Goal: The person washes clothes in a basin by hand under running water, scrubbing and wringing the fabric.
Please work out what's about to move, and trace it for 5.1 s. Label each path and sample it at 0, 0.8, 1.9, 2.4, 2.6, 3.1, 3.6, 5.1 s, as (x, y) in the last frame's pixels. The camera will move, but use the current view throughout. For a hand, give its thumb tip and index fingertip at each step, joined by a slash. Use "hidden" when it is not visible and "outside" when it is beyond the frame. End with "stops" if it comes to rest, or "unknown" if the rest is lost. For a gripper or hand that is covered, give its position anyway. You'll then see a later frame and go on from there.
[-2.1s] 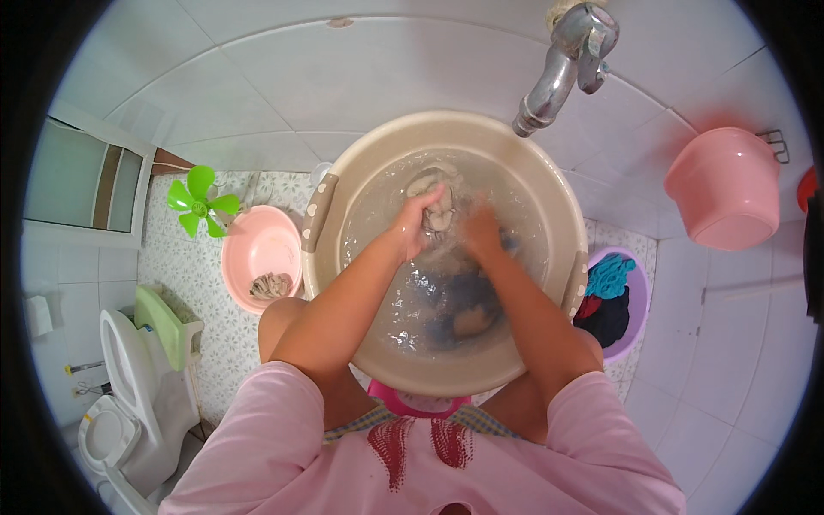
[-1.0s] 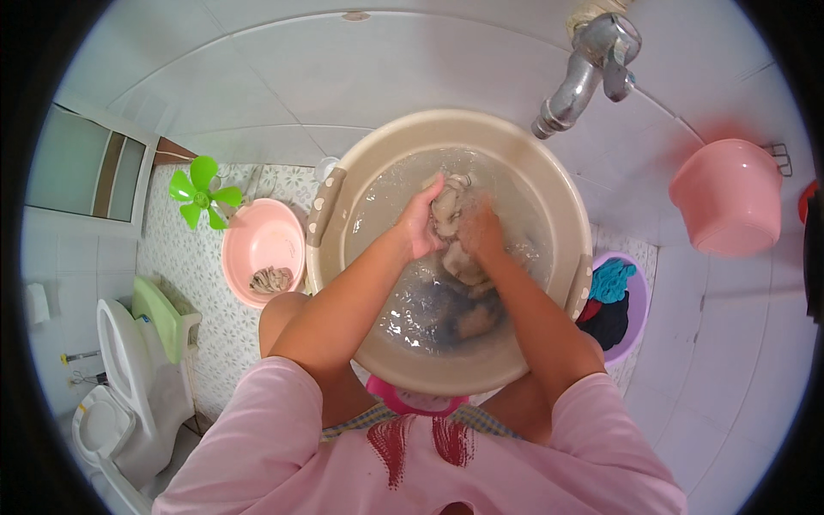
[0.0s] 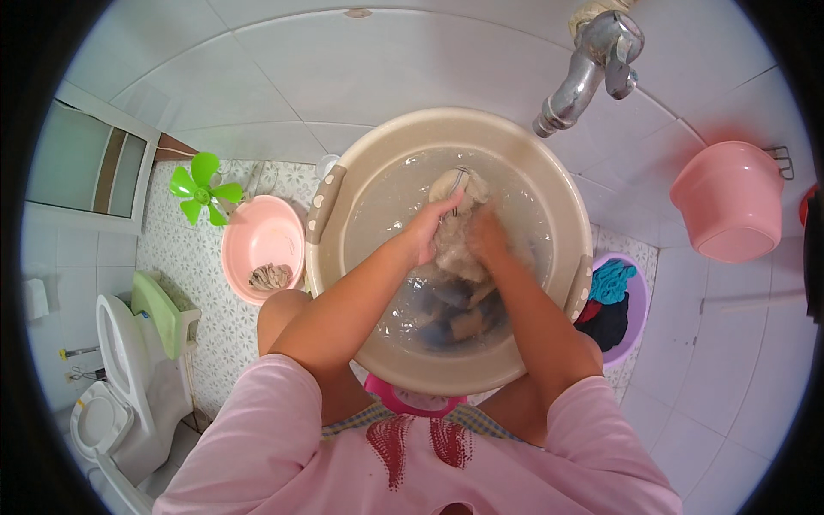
beige garment with dark stripes: (456, 229) (443, 228) (440, 238) (442, 219) (439, 248) (425, 234) (435, 243) (441, 255)
left hand: (449, 198)/(457, 203) (438, 206)/(432, 190) (429, 203)/(414, 200) (431, 193)/(457, 211) (442, 197)/(465, 213) (406, 211)/(421, 182) (415, 229)/(434, 206) (454, 213)/(456, 193)
right hand: (462, 216)/(477, 204) (458, 211)/(468, 202) (457, 212)/(464, 202) (396, 236)/(407, 230) (442, 204)/(451, 205) (433, 278)/(440, 283) (482, 190)/(480, 184) (475, 179)/(491, 172)

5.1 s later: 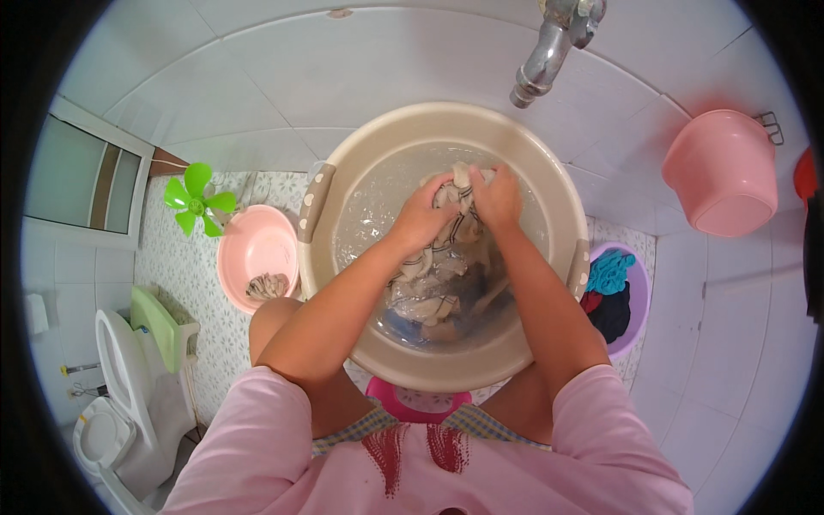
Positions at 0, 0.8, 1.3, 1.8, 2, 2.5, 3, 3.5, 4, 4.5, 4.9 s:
beige garment with dark stripes: (440, 251) (435, 268) (431, 237) (432, 234) (431, 233) (432, 238) (416, 274) (435, 234) (415, 266) (431, 238) (432, 233)
left hand: (451, 207)/(452, 187) (438, 182)/(457, 188) (433, 192)/(418, 169) (423, 194)/(398, 180) (425, 190)/(407, 177) (429, 208)/(421, 182) (424, 172)/(445, 191) (425, 214)/(429, 183) (416, 175)/(440, 184) (438, 193)/(443, 190) (421, 204)/(416, 188)
right hand: (471, 173)/(486, 166) (435, 190)/(444, 192) (469, 198)/(485, 172) (453, 203)/(478, 171) (462, 189)/(471, 180) (469, 203)/(475, 181) (412, 204)/(418, 202) (464, 198)/(471, 179) (403, 206)/(419, 200) (464, 188)/(487, 176) (471, 211)/(478, 203)

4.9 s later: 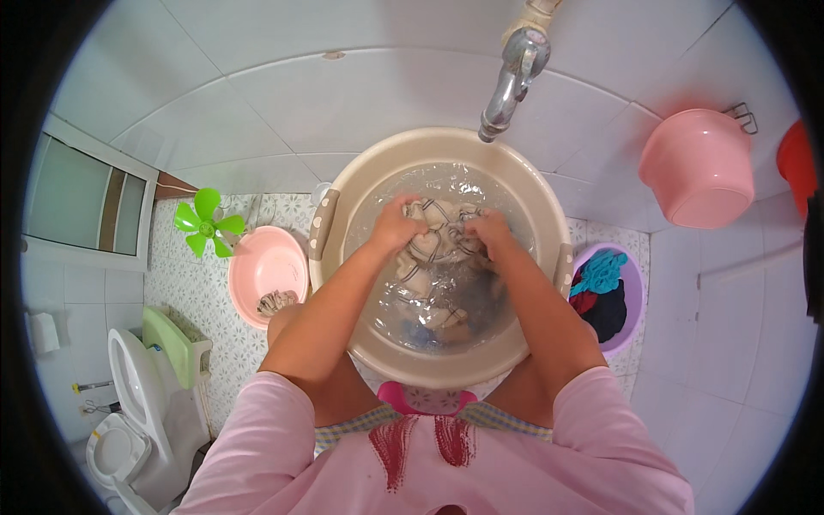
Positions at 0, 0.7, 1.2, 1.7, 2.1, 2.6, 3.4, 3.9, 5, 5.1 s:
beige garment with dark stripes: (435, 245) (439, 252) (442, 268) (441, 247) (423, 271) (430, 248) (424, 264) (433, 256) (435, 253) (443, 251)
left hand: (424, 218)/(419, 203) (442, 207)/(443, 206) (447, 207)/(466, 222) (435, 218)/(426, 202) (431, 192)/(449, 201) (438, 224)/(430, 203) (443, 194)/(463, 210) (432, 222)/(415, 195) (424, 221)/(417, 194) (441, 212)/(436, 191)
right hand: (471, 222)/(477, 214) (475, 219)/(484, 204) (436, 209)/(446, 211) (475, 211)/(485, 196) (419, 227)/(425, 217) (461, 204)/(466, 189) (431, 211)/(438, 218) (466, 222)/(474, 207) (466, 210)/(481, 189) (473, 211)/(490, 192)

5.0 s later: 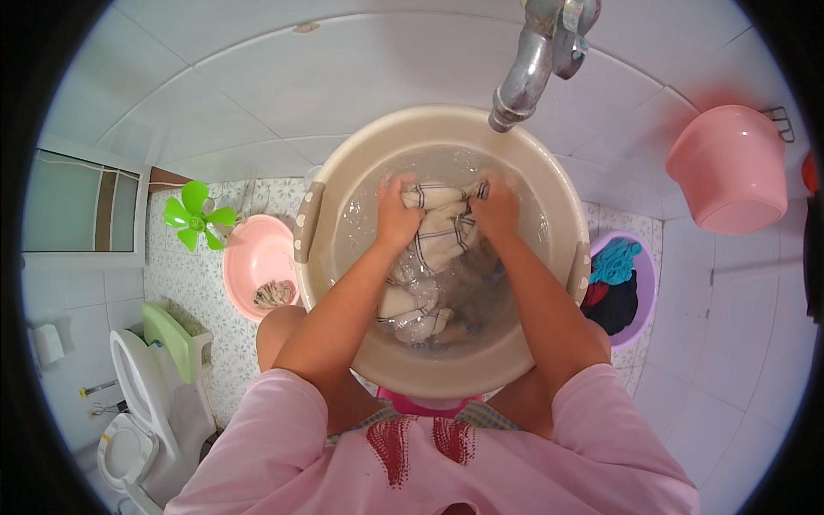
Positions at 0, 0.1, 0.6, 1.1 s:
left hand: (423, 210)/(415, 179) (441, 201)/(436, 176) (441, 184)/(456, 182) (435, 211)/(427, 196)
right hand: (470, 197)/(486, 173) (478, 197)/(496, 177) (438, 190)/(448, 193) (476, 199)/(481, 195)

